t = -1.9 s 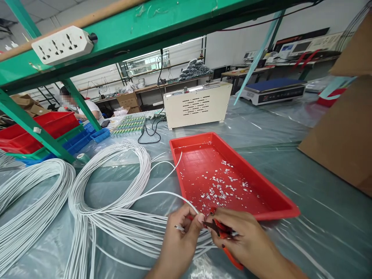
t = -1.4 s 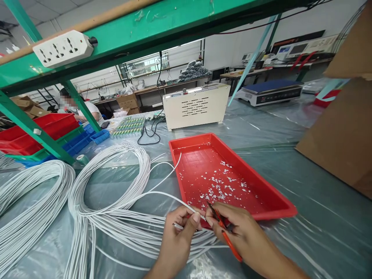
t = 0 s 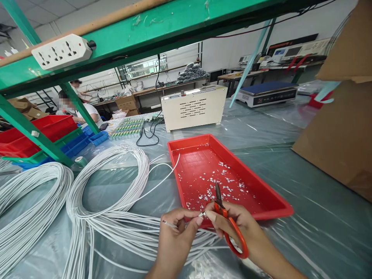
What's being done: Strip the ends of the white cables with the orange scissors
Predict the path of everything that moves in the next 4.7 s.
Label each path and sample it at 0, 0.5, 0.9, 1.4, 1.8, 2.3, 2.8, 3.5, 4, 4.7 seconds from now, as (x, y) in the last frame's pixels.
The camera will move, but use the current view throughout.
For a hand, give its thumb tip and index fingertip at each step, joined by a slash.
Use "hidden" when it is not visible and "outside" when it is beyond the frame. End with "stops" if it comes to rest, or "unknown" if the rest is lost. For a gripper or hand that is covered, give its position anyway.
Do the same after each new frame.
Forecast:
orange-handled scissors: (227, 222) (229, 225) (227, 224) (226, 223) (225, 197) (232, 228) (238, 215) (201, 258) (203, 259) (207, 260)
white cable: (189, 217) (191, 220) (192, 220) (194, 225) (193, 224) (192, 221) (196, 225) (186, 220) stops
left hand: (201, 217)/(202, 219) (204, 219)/(203, 217) (205, 220)/(211, 221) (207, 221)/(215, 235) (208, 224)/(208, 224) (207, 221)/(210, 221) (210, 228)/(209, 216) (178, 198)/(183, 197) (181, 202)/(182, 210) (174, 197)/(176, 203)
right hand: (206, 213)/(208, 222) (204, 218)/(208, 223) (205, 220)/(211, 224) (212, 212)/(213, 219) (227, 198)/(228, 199) (207, 219)/(207, 220) (217, 205)/(216, 206) (201, 264)/(198, 254) unknown

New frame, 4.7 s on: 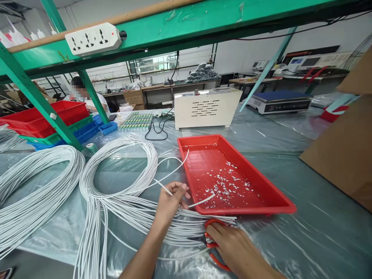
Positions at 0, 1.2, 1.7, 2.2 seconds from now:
orange-handled scissors: (212, 243) hidden (215, 237) (213, 233)

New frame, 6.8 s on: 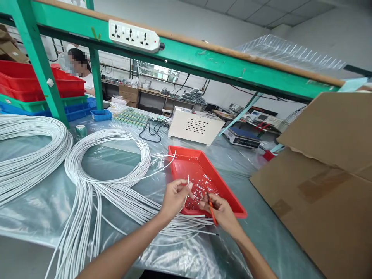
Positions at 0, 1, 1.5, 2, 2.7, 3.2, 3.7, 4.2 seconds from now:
orange-handled scissors: (212, 210) (212, 190) (217, 205) (219, 206) (219, 209) (219, 210) (222, 204) (241, 200)
white cable: (186, 198) (192, 193) (198, 196) (199, 197) (200, 197) (198, 197) (198, 196) (213, 194)
left hand: (192, 183)/(192, 186) (201, 179)/(200, 183) (209, 190)/(207, 194) (211, 193)/(209, 199) (207, 194)/(208, 200) (204, 195)/(206, 200) (210, 192)/(209, 197) (221, 201)/(224, 212)
right hand: (202, 203)/(207, 207) (206, 185)/(210, 189) (206, 199)/(220, 205) (207, 201)/(223, 206) (207, 203)/(224, 208) (205, 204)/(223, 210) (208, 197)/(214, 203) (226, 193)/(227, 194)

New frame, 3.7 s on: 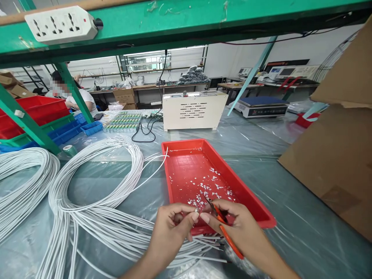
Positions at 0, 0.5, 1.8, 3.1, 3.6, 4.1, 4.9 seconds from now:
orange-handled scissors: (223, 226) (246, 227) (209, 238) (208, 238) (205, 236) (209, 236) (214, 232)
white cable: (186, 217) (200, 218) (166, 185) (166, 185) (166, 185) (167, 185) (172, 194)
left hand: (199, 212)/(201, 217) (209, 234)/(219, 249) (179, 195)/(179, 205) (179, 195)/(181, 204) (178, 195)/(181, 204) (181, 196)/(183, 206) (191, 208)/(192, 215)
right hand: (201, 217)/(211, 223) (221, 214)/(223, 216) (203, 235)/(206, 267) (198, 234)/(204, 260) (191, 243)/(201, 251) (198, 229)/(206, 262) (192, 222)/(199, 226)

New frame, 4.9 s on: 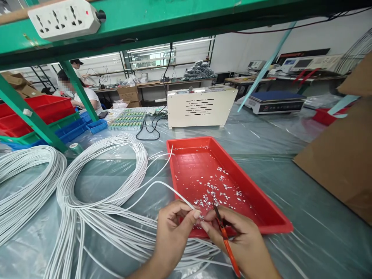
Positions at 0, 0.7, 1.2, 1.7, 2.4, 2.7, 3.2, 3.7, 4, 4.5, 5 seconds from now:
orange-handled scissors: (225, 237) (213, 240) (220, 205) (222, 231) (230, 232) (228, 228) (221, 199) (222, 238) (220, 243) stops
white cable: (179, 195) (179, 194) (178, 188) (178, 189) (183, 194) (186, 200) (180, 188) (176, 186) stops
left hand: (200, 210)/(201, 217) (203, 210)/(199, 221) (190, 199)/(195, 210) (194, 204)/(201, 207) (204, 211)/(214, 214) (203, 213)/(212, 217) (193, 202)/(196, 213) (189, 198)/(198, 202) (189, 199)/(197, 203) (191, 200)/(191, 210) (191, 201)/(190, 210)
right hand: (200, 225)/(208, 229) (211, 233)/(200, 230) (225, 203)/(215, 197) (207, 220)/(202, 218) (211, 222)/(214, 230) (205, 223)/(211, 232) (221, 202)/(220, 201) (214, 233)/(221, 264) (213, 238)/(223, 273) (211, 235)/(226, 278) (211, 234)/(227, 278)

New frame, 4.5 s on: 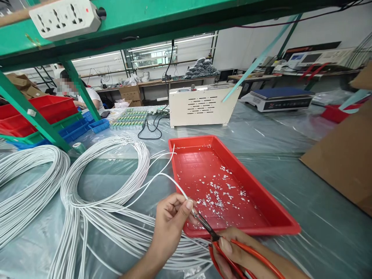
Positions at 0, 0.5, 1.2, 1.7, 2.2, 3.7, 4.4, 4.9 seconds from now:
orange-handled scissors: (224, 244) (224, 244) (222, 243) (221, 240) (218, 244) (228, 237) (230, 237) (227, 237)
white cable: (177, 185) (177, 185) (176, 184) (176, 185) (175, 186) (177, 190) (182, 205) (181, 210)
left hand: (194, 200)/(194, 210) (194, 201)/(193, 211) (192, 198)/(193, 209) (187, 196)/(191, 206) (189, 198)/(193, 206) (194, 202)/(197, 207) (205, 218)/(211, 224) (206, 222)/(210, 224)
right hand: (214, 236)/outside (215, 235)/outside (215, 233)/(222, 268) (202, 247)/(218, 254) (210, 239)/(222, 273) (201, 231)/(218, 244) (205, 226)/(211, 227) (213, 224)/(214, 229)

